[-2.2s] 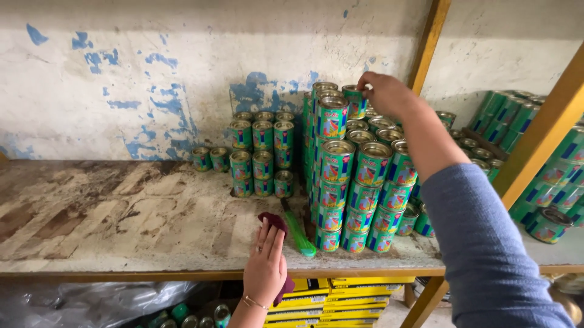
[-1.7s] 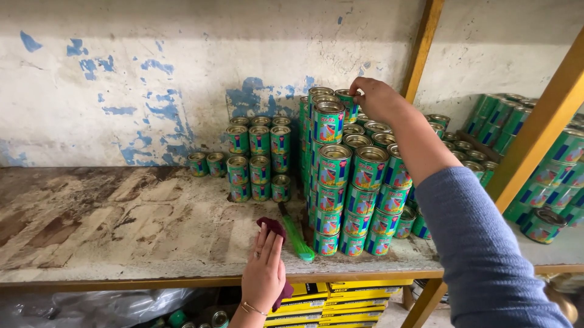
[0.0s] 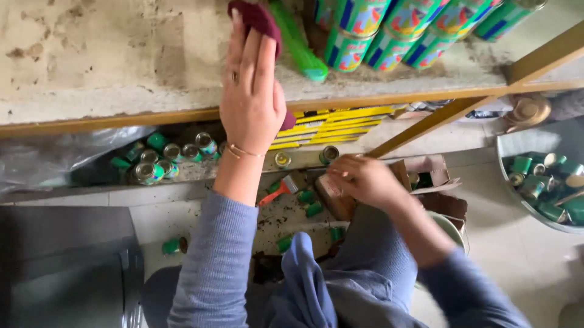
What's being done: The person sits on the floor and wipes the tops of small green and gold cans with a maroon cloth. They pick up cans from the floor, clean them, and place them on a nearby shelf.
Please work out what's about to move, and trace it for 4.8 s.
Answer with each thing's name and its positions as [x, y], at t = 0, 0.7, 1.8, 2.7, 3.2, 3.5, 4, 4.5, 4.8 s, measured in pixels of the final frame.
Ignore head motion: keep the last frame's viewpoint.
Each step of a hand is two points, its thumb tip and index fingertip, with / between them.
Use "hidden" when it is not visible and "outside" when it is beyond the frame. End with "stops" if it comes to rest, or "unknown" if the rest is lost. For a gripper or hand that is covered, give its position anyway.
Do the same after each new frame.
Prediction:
maroon cloth: [261, 27] [280, 83] [268, 56] [315, 149] [315, 192] [301, 233] [299, 218] [333, 197] [349, 195]
green and gold can: hidden hidden hidden [343, 184] [324, 205] [312, 232] [381, 169] [361, 194] [368, 177]
left hand: [258, 67]/[268, 32] [261, 75]/[267, 41] [259, 73]/[265, 36] [301, 165]/[310, 141] [311, 218]/[322, 196] [295, 210]/[298, 186] [282, 212]/[282, 189] [339, 220]/[329, 184] [358, 233]/[371, 217]
right hand: [338, 176]/[334, 171] [342, 192]/[347, 186] [339, 184]/[343, 177] [353, 199]/[362, 185] [325, 216]/[342, 175] [319, 214]/[310, 191] [404, 167]/[377, 149] [385, 192]/[371, 171] [381, 189]/[377, 175]

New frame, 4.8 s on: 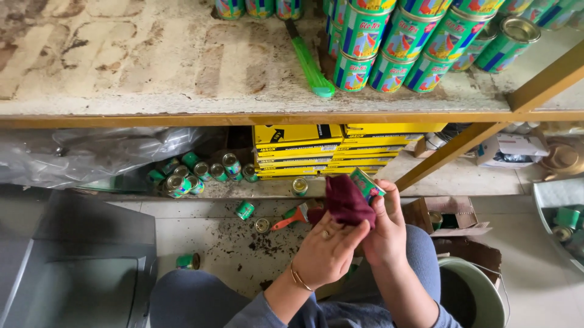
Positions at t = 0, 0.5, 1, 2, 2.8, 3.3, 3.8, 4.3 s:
maroon cloth: [347, 202] [325, 231] [304, 217] [264, 58] [264, 58] stops
green and gold can: [367, 187] [350, 220] [371, 193] outside outside outside stops
left hand: [354, 242]/[366, 224] [317, 210]/[321, 181] [287, 197]/[286, 166] [280, 80]/[280, 47] [281, 84]/[281, 52] stops
right hand: [378, 199]/[376, 187] [354, 246]/[400, 203] [372, 218]/[414, 181] outside outside outside unknown

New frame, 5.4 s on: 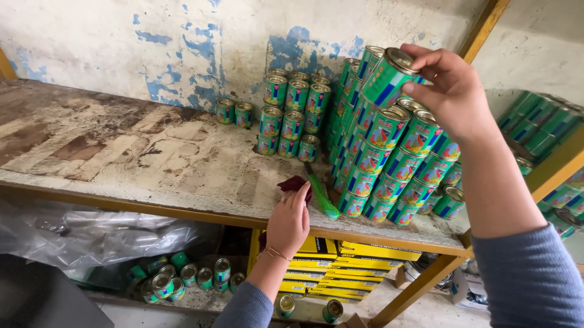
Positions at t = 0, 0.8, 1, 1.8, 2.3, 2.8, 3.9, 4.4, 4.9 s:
maroon cloth: [295, 187] [292, 185] [292, 185] [294, 187] [297, 188] [295, 187] [298, 193] outside outside
green and gold can: [391, 78] [336, 228] [336, 236] [456, 48] [444, 69] [427, 76] hidden hidden hidden
left hand: [304, 204]/[308, 184] [303, 203]/[309, 183] [303, 203]/[310, 184] [305, 205]/[310, 186] [305, 206]/[311, 187] [303, 207]/[309, 189] [304, 210]/[316, 196] [311, 326]/[320, 311] outside
right hand: [406, 88]/[415, 72] [328, 225]/[337, 210] [326, 234]/[337, 222] [456, 36]/[470, 8] [437, 65]/[452, 51] [425, 71]/[430, 62] [387, 260]/[385, 246] outside outside

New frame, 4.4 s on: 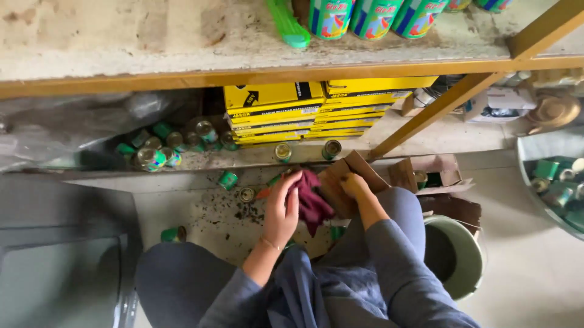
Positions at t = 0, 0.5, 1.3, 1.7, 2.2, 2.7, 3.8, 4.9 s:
maroon cloth: [310, 200] [283, 213] [274, 225] [298, 210] hidden hidden [278, 196] [250, 167]
green and gold can: hidden hidden hidden hidden hidden hidden [329, 207] [320, 192]
small open cardboard box: [349, 182] [340, 179] [337, 181] [335, 185] [324, 187] [332, 186] [343, 181] [343, 181]
left hand: [292, 188]/[300, 172] [272, 214]/[278, 199] [267, 229]/[271, 216] [293, 210]/[300, 200] [324, 205]/[316, 214] [323, 202]/[318, 210] [275, 198]/[273, 181] [235, 172]/[209, 146]
right hand: [338, 180]/[340, 178] [341, 179]/[343, 168] [336, 187]/[338, 188] [329, 207]/[329, 196] [344, 211]/[335, 204] [333, 200]/[342, 201] [328, 220]/[333, 204] [311, 210]/[320, 172]

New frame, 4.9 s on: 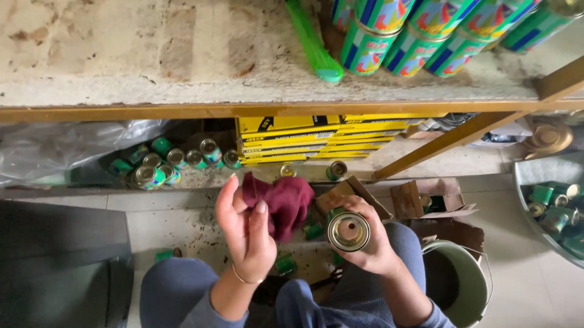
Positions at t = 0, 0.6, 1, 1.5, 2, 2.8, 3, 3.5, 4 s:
maroon cloth: [278, 204] [340, 207] [332, 236] [346, 113] [320, 107] [311, 111] [311, 109] [312, 109] [321, 102]
green and gold can: [348, 229] [370, 173] [353, 210] outside hidden outside outside outside hidden
left hand: [262, 208]/[236, 181] [367, 281]/[374, 225] [317, 195]/[339, 175] [343, 124]/[374, 76] [306, 64]/[334, 22] [318, 74]/[337, 44] [319, 74]/[337, 44] [318, 74]/[336, 45] [314, 71]/[335, 39]
right hand: [337, 248]/[347, 207] [382, 194]/[358, 184] [334, 225]/[373, 187] unknown

